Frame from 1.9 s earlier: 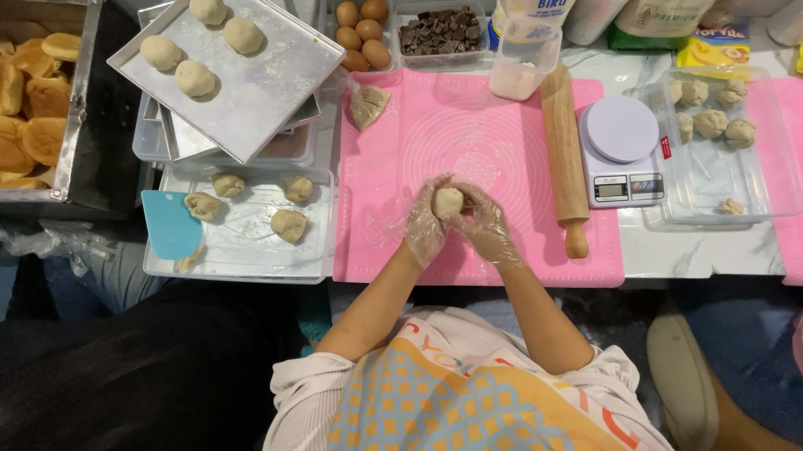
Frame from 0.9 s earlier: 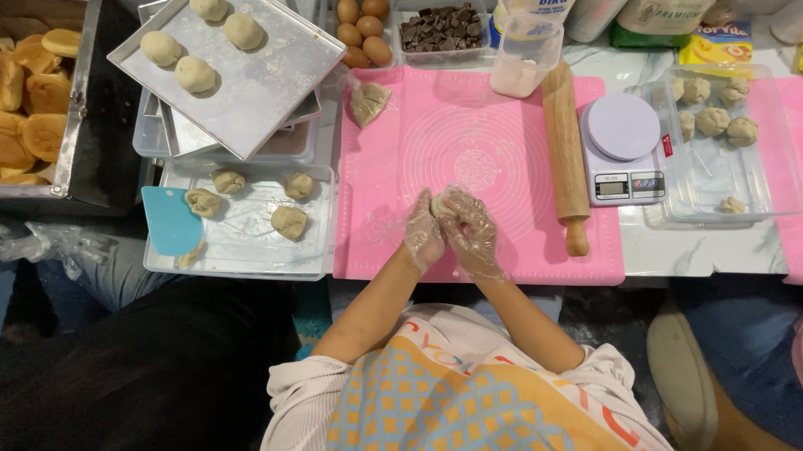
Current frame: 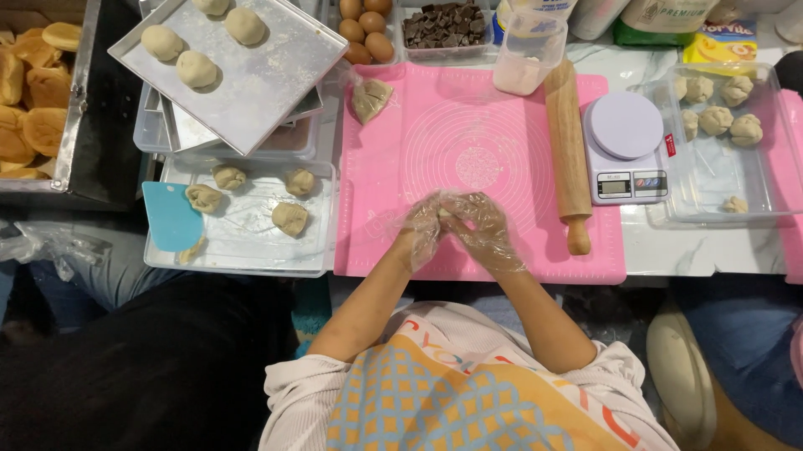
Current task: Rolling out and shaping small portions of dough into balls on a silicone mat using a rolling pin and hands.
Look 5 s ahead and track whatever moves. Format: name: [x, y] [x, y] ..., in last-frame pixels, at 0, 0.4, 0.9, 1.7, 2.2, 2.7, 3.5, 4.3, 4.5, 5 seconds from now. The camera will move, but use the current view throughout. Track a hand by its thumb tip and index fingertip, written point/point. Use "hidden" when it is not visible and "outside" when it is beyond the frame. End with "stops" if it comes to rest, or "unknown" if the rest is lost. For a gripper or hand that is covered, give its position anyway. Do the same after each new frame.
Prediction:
small pale dough ball: [444, 215] [437, 211] [449, 210] [437, 211] [429, 211] [434, 217] hidden hidden hidden [427, 221]
left hand: [433, 206]/[439, 200] [434, 189]/[444, 199] [446, 205]/[458, 200] [435, 201]/[450, 195] [426, 185]/[440, 191] [418, 190]/[448, 205] [432, 199]/[443, 210] [428, 190]/[447, 219] [435, 194]/[449, 219] [423, 196]/[433, 203]
right hand: [445, 219]/[448, 204] [449, 213]/[447, 203] [443, 216]/[448, 212] [440, 224]/[441, 211] [439, 219]/[443, 209] [445, 234]/[443, 230] [436, 227]/[432, 224] [429, 236]/[428, 215] [438, 229]/[429, 217] [450, 224]/[448, 221]

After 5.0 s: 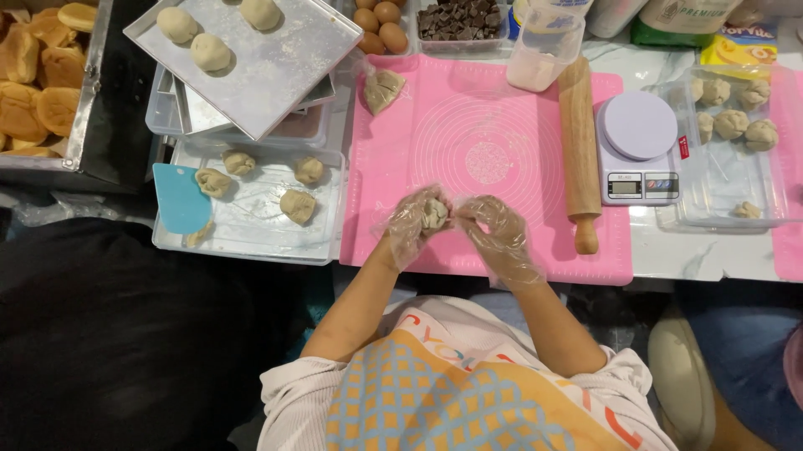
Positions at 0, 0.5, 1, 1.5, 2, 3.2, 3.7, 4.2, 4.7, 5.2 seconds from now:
small pale dough ball: [434, 214] [437, 208] [439, 202] [450, 204] [441, 206] hidden hidden [435, 207] [443, 205] [439, 190]
left hand: [431, 189]/[440, 197] [448, 197]/[458, 192] [433, 181]/[446, 183] [449, 190]/[459, 187] [432, 178]/[456, 181] [438, 175]/[462, 189] [451, 188]/[451, 195] [427, 176]/[433, 185] [440, 176]/[445, 185] [423, 176]/[440, 171]
right hand: [458, 218]/[455, 215] [445, 220]/[447, 213] [440, 220]/[441, 210] [444, 221]/[445, 213] [454, 215]/[454, 211] [446, 218]/[445, 207] [448, 218]/[451, 214] [454, 214]/[453, 209] [446, 228]/[444, 225] [452, 214]/[453, 206]

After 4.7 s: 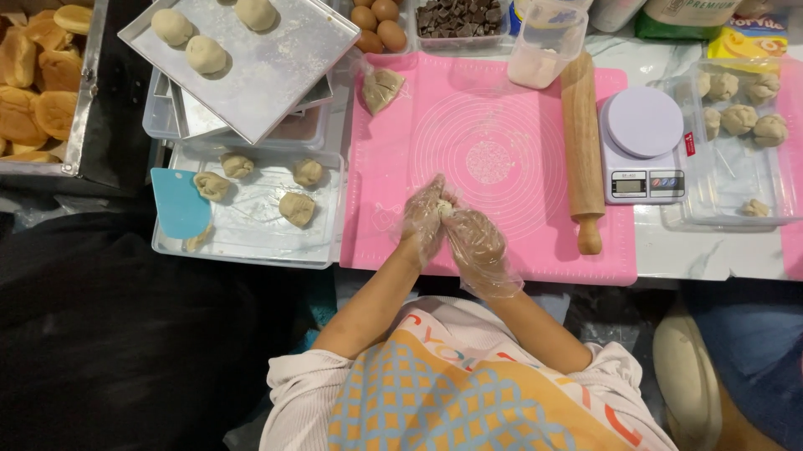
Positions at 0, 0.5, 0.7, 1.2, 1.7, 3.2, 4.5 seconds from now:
small pale dough ball: [444, 208] [440, 194] [451, 205] [442, 217] [467, 206] [496, 194] [524, 198]
left hand: [441, 178]/[447, 187] [424, 178]/[442, 173] [440, 189]/[450, 188] [441, 195]/[454, 195] [467, 198]/[475, 189] [450, 196]/[452, 170] [447, 192]/[459, 174]
right hand: [448, 230]/[446, 227] [453, 217]/[454, 210] [462, 213]/[467, 201] [470, 210]/[459, 205] [460, 214]/[468, 186] [544, 185]/[531, 162] [513, 199]/[529, 176]

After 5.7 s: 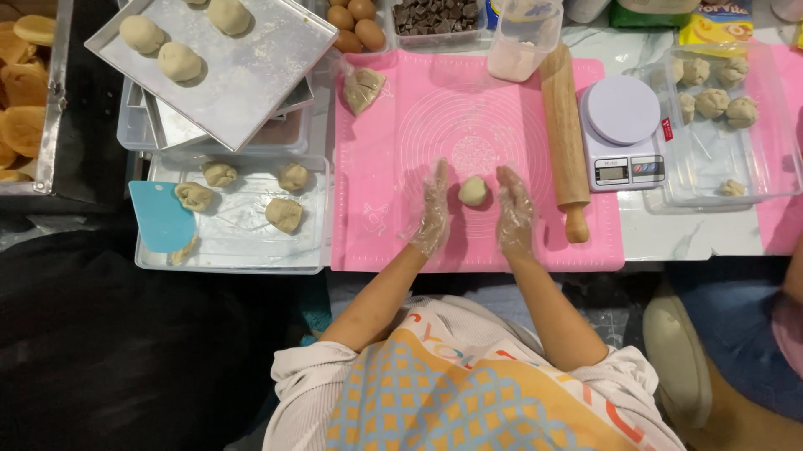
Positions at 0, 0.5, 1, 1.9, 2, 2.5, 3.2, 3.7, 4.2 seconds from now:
small pale dough ball: [473, 192] [469, 193] [463, 192] [451, 190] [464, 194] [445, 193] stops
left hand: [431, 182]/[439, 159] [429, 199]/[432, 171] [429, 179]/[413, 160] [466, 200]/[464, 175] [472, 207]/[470, 182] [432, 187]/[440, 168] [392, 183]/[407, 161] [406, 188]/[408, 167] [385, 186]/[398, 167]
right hand: [498, 189]/[502, 166] [456, 202]/[469, 168] [451, 218]/[448, 181] [467, 195]/[456, 172] [488, 188]/[467, 162] [466, 193]/[442, 173] [461, 190]/[459, 171] [423, 216]/[429, 177] [453, 189]/[441, 160]

